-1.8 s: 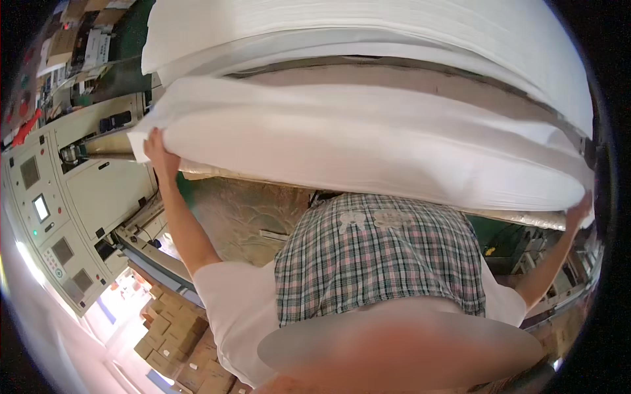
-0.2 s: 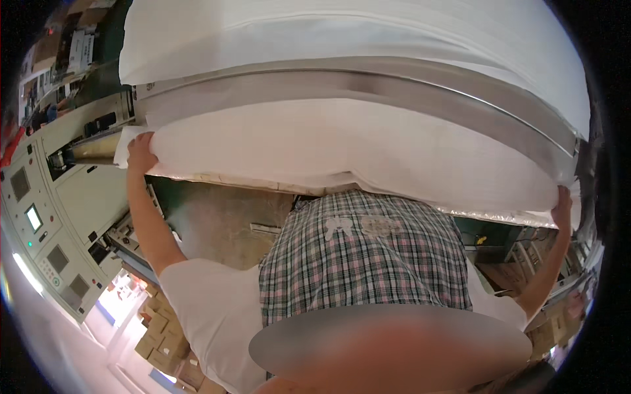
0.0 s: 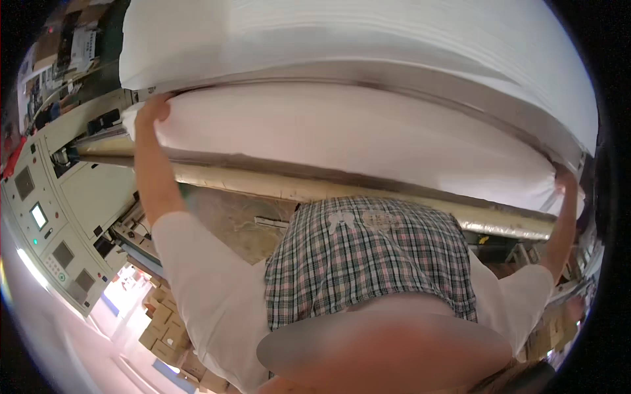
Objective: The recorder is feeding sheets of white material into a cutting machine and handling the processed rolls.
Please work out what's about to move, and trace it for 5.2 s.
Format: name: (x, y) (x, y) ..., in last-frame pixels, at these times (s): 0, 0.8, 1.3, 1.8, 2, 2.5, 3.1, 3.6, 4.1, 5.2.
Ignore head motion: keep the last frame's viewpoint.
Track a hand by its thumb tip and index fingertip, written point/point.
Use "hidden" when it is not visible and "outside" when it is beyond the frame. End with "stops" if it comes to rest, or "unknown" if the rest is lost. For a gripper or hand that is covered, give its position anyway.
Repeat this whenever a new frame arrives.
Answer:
long white tissue bundle: (350, 128) (336, 86) (413, 74) (422, 96) (418, 95) (394, 100) (392, 134) (464, 129) (457, 123) (512, 152)
left hand: (157, 126)/(167, 108) (170, 131)/(170, 125) (198, 88)/(173, 84) (221, 71)/(211, 57) (231, 79)/(230, 68) (253, 122)/(253, 103) (237, 117)/(241, 106) (270, 67)/(260, 70) (207, 86)/(202, 88) (533, 147)/(526, 126)
right hand: (563, 194)/(561, 177) (519, 80)/(516, 67) (302, 93)/(296, 82) (320, 65)/(318, 49) (302, 60)/(315, 47) (262, 95)/(263, 75) (241, 112)/(251, 95) (396, 135)/(393, 128) (548, 172)/(551, 163) (568, 165)/(566, 156)

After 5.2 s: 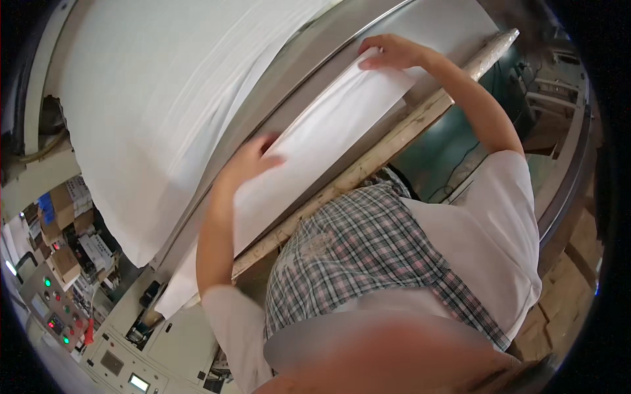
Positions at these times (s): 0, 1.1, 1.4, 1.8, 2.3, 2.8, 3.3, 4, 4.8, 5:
long white tissue bundle: (271, 187) (287, 180) (232, 229) (214, 269) (195, 279) (183, 292) (169, 336) (169, 336) hidden hidden
long white tissue bundle: hidden hidden hidden hidden hidden hidden (310, 25) (310, 25) (334, 19) (339, 15)
left hand: (276, 159)/(271, 140) (383, 71)/(369, 53) (370, 76)/(357, 55) (246, 200)/(244, 202) (209, 235)/(210, 237) (210, 227)/(207, 223) (102, 213)/(108, 204) (132, 179)/(128, 176) (262, 167)/(213, 139) (248, 164)/(200, 130)
right hand: (365, 65)/(364, 54) (391, 59)/(389, 58) (384, 58)/(375, 41) (366, 93)/(365, 85) (336, 126)/(344, 116) (291, 166)/(296, 162) (367, 49)/(364, 72) (375, 46)/(369, 74) (229, 150)/(230, 132) (278, 59)/(288, 45)

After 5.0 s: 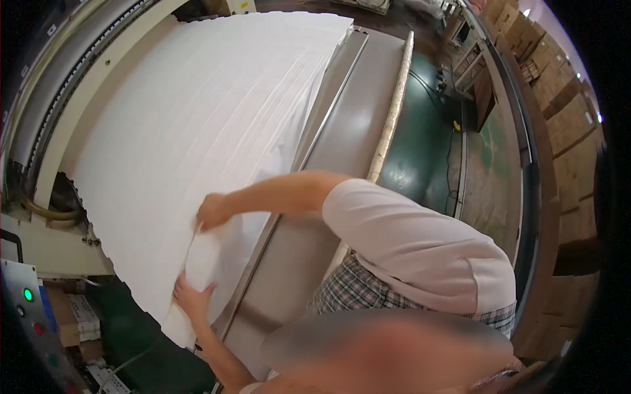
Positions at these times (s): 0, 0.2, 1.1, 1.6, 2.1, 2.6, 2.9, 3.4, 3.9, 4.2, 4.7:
long white tissue bundle: (256, 172) (253, 179) (278, 162) (290, 184) (268, 181) (328, 201) (332, 203) (315, 195) (272, 165) (272, 165) (284, 188)
left hand: (211, 288)/(181, 273) (205, 296)/(174, 278) (205, 318)/(176, 301) (200, 322)/(181, 307) (173, 332)/(150, 330) (257, 356)/(240, 346) (253, 363)/(239, 351) (232, 326)/(233, 317) (326, 173)/(315, 155) (310, 164)/(296, 160) (232, 306)/(217, 308)
right hand: (204, 232)/(209, 222) (232, 186)/(227, 173) (343, 54)/(315, 51) (344, 37)/(331, 35) (356, 9)/(348, 2) (376, 58)/(365, 54) (387, 53)/(375, 54) (369, 43)/(364, 49) (319, 127)/(305, 128) (303, 124)/(298, 123) (314, 121)/(305, 121)

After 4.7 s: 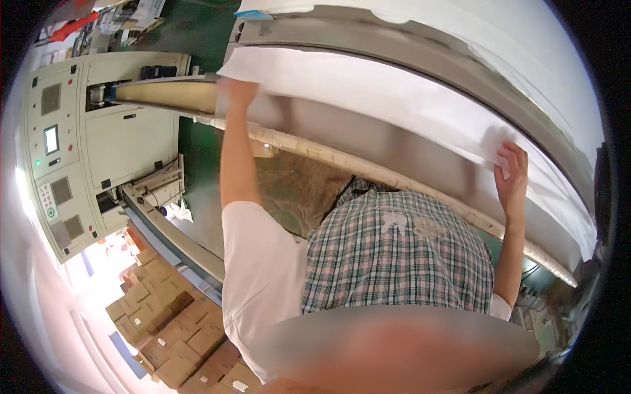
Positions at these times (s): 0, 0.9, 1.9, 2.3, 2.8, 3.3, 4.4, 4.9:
long white tissue bundle: (419, 108) (467, 140) (457, 142) (509, 144) (463, 131) (405, 125) (162, 58) (162, 58)
left hand: (255, 80)/(247, 66) (262, 63)/(256, 64) (313, 72)/(300, 63) (335, 79)/(327, 74) (317, 72)/(304, 62) (351, 95)/(341, 83) outside (390, 0)/(394, 6)
right hand: (502, 168)/(502, 155) (523, 166)/(529, 152) (588, 241)/(590, 238) (580, 201)/(583, 194) (575, 185)/(574, 179) (516, 154)/(511, 144) (552, 175)/(539, 174) (554, 187)/(543, 187)

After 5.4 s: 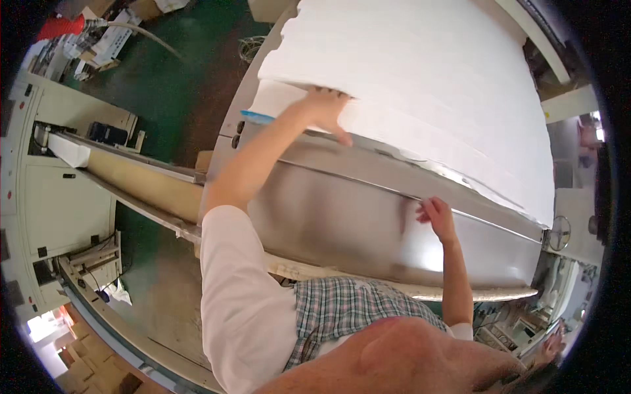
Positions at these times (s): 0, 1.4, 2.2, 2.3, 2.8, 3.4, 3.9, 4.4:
long white tissue bundle: (414, 138) (431, 139) (429, 156) (422, 160) (414, 153) (401, 224) (393, 248) (387, 229)
left hand: (342, 135)/(344, 95) (260, 106)/(263, 74) (246, 109)/(249, 79) (245, 110)/(251, 82) (251, 100)/(252, 73) (221, 183)/(217, 155) (219, 224)/(212, 190) (259, 165)/(266, 160)
right hand: (427, 198)/(421, 203) (508, 195)/(511, 163) (527, 202)/(532, 182) (526, 201)/(532, 183) (552, 196)/(557, 186) (533, 245)/(538, 235) (525, 262)/(527, 247) (531, 236)/(527, 225)

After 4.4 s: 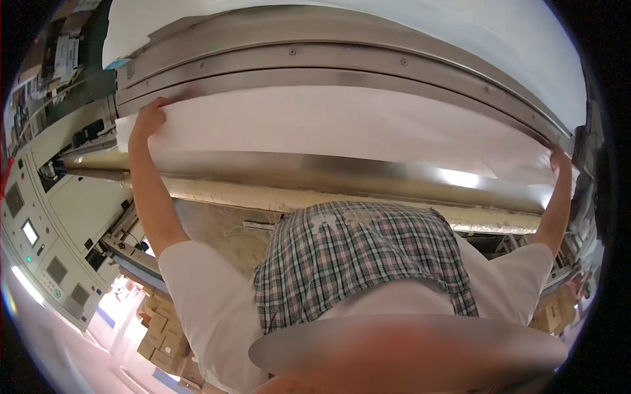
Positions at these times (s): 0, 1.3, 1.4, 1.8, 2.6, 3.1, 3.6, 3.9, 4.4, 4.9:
long white tissue bundle: (345, 123) (342, 57) (343, 57) (356, 64) (441, 93) (475, 96) (445, 93) (371, 117) (251, 118) (164, 134)
left hand: (157, 111)/(166, 102) (179, 93)/(173, 96) (164, 95)/(158, 93) (187, 54)/(185, 55) (208, 78)/(203, 75) (305, 62)/(287, 55) (272, 70)/(253, 60) (269, 122)/(253, 103) (312, 121)/(301, 107) (339, 150)/(337, 138)
right hand: (552, 162)/(548, 144) (443, 99)/(435, 78) (443, 100)/(435, 77) (454, 106)/(451, 91) (556, 133)/(558, 128) (577, 143)/(576, 140) (554, 116)/(555, 116) (518, 130)/(514, 115) (416, 110)/(416, 102) (379, 49)/(381, 49)

